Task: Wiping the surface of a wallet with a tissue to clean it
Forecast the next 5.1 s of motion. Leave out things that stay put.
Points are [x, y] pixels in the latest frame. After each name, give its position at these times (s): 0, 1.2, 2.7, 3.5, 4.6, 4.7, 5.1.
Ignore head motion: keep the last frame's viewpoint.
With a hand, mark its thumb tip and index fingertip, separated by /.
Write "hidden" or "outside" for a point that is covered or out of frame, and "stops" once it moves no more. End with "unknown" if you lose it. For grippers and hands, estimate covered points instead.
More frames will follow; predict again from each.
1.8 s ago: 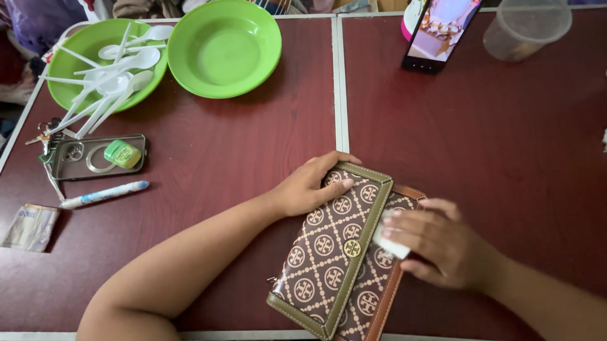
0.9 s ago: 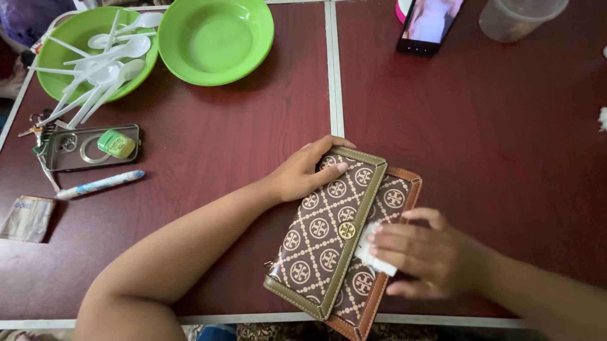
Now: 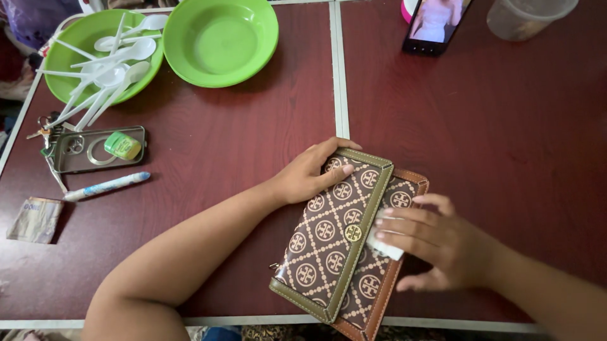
white folded tissue: [384, 239] [375, 272] [389, 247] [399, 211] stops
left hand: [351, 167]/[358, 149] [347, 172]/[361, 145] [327, 152]/[325, 110] [312, 135]/[317, 104] [334, 54]/[326, 58] [329, 38]/[329, 35] [321, 39]/[322, 37]
right hand: [396, 294]/[379, 247] [396, 321]/[370, 286] [403, 291]/[386, 257] [404, 248]/[391, 218] stops

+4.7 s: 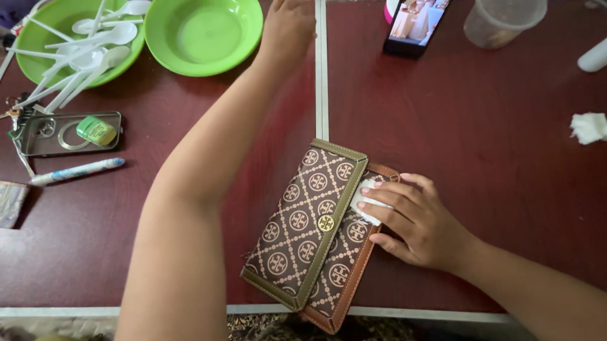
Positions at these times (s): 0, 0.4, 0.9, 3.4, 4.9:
white folded tissue: [370, 201] [369, 200] [370, 209] [366, 211] [357, 219]
left hand: [314, 35]/[314, 31] [305, 35]/[306, 33] [265, 133]/[266, 138] outside/[293, 324] [306, 165]/[312, 130]
right hand: [371, 239]/[361, 208] [371, 238]/[361, 210] [370, 244]/[363, 217] [375, 237]/[364, 223] [369, 238]/[352, 229]

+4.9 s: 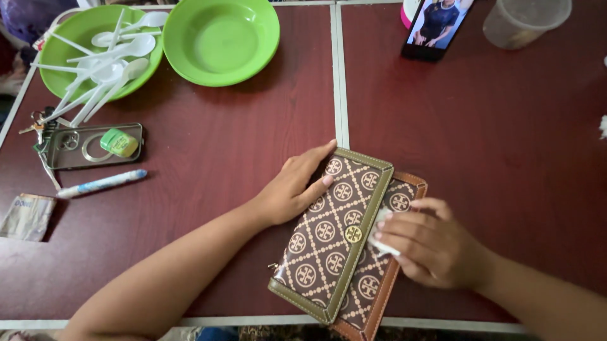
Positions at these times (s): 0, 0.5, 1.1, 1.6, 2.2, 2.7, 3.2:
white folded tissue: [384, 234] [384, 239] [389, 226] [387, 237] [389, 230] [392, 223] [387, 235]
right hand: [397, 253]/[380, 244] [390, 256]/[375, 242] [391, 259]/[383, 236] [400, 264]/[386, 250] [397, 269]/[386, 239] [396, 261]/[385, 231] [395, 272]/[381, 244]

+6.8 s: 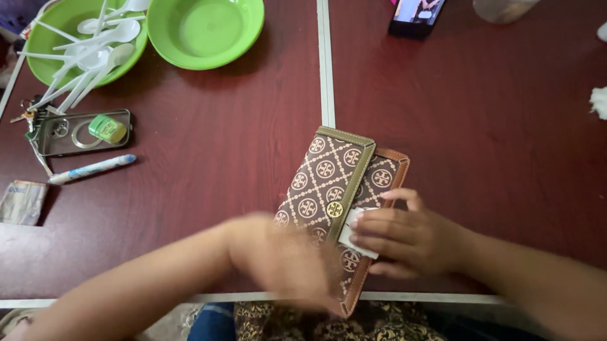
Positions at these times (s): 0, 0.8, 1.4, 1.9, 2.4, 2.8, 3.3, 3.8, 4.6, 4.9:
white folded tissue: [358, 232] [367, 213] [359, 236] [359, 232] [357, 241] [368, 217] [371, 208] [371, 202] [357, 246] [367, 216]
patterned wallet with olive-green trim: [319, 201] [315, 214] stops
left hand: [310, 298]/[324, 292] [316, 173]/[317, 127] stops
right hand: [369, 268]/[355, 241] [371, 247]/[357, 223] [371, 276]/[356, 245] [369, 275]/[354, 243] [368, 283]/[352, 256] [376, 256]/[364, 231] [375, 244]/[365, 220] [377, 240]/[366, 215] [369, 283]/[356, 261] [372, 254]/[360, 232]

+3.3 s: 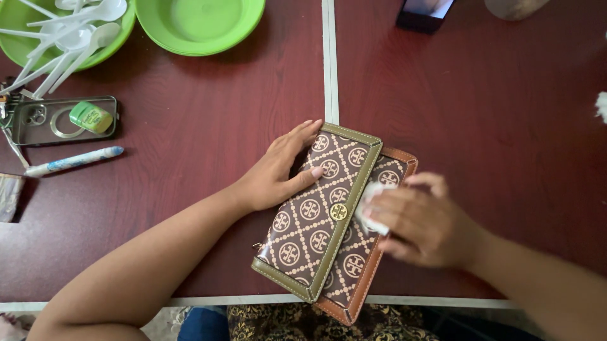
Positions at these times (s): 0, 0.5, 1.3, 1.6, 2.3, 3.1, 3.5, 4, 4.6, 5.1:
white folded tissue: [376, 208] [376, 202] [360, 247] [372, 216] [354, 260] [358, 248] [343, 286] [370, 208] [358, 232] [361, 216]
left hand: [318, 171]/[319, 121] [319, 171]/[319, 121] [319, 171]/[319, 122] [319, 171]/[320, 122] [318, 172]/[319, 123] [319, 172]/[319, 123] [318, 172]/[320, 123] [322, 172]/[323, 124] [467, 309]/[467, 304] [431, 307]/[436, 300]
right hand: [380, 246]/[369, 221] [381, 242]/[370, 215] [372, 287]/[359, 264] [376, 256]/[364, 233] [367, 299]/[355, 273] [366, 285]/[356, 268] [367, 314]/[346, 302] [373, 247]/[361, 218] [372, 245]/[349, 237] [378, 244]/[352, 233]

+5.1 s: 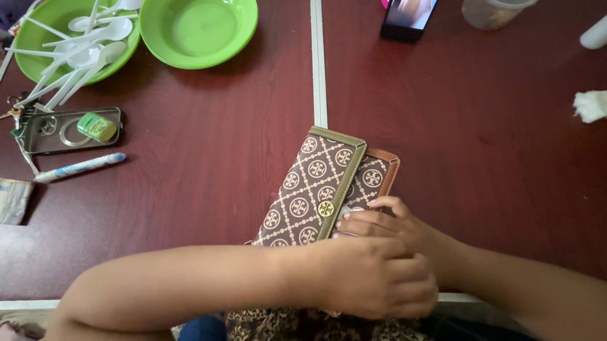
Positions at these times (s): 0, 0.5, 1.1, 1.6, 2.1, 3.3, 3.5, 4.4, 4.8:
white folded tissue: [347, 215] [346, 212] [346, 219] [346, 226] [352, 223] [341, 252] [355, 223] [340, 254] [338, 259]
patterned wallet with tan-brown trim: [364, 194] [364, 194] [364, 194] [364, 194] [364, 194] [345, 221] [343, 233] [347, 226] [346, 228]
left hand: [413, 299]/[418, 293] [399, 274]/[396, 277] [385, 263]/[388, 256] [340, 197]/[342, 174] [311, 171]/[297, 170] [300, 163]/[303, 162] [300, 167]/[302, 168] [301, 167]/[299, 172] [301, 167]/[299, 172]
right hand: [363, 241]/[339, 232] [384, 228]/[388, 225] [363, 270]/[348, 260] [353, 262]/[339, 233] [355, 258]/[344, 238] [351, 296]/[335, 268] [354, 267]/[340, 236] [350, 302]/[329, 274] [350, 303]/[329, 276]

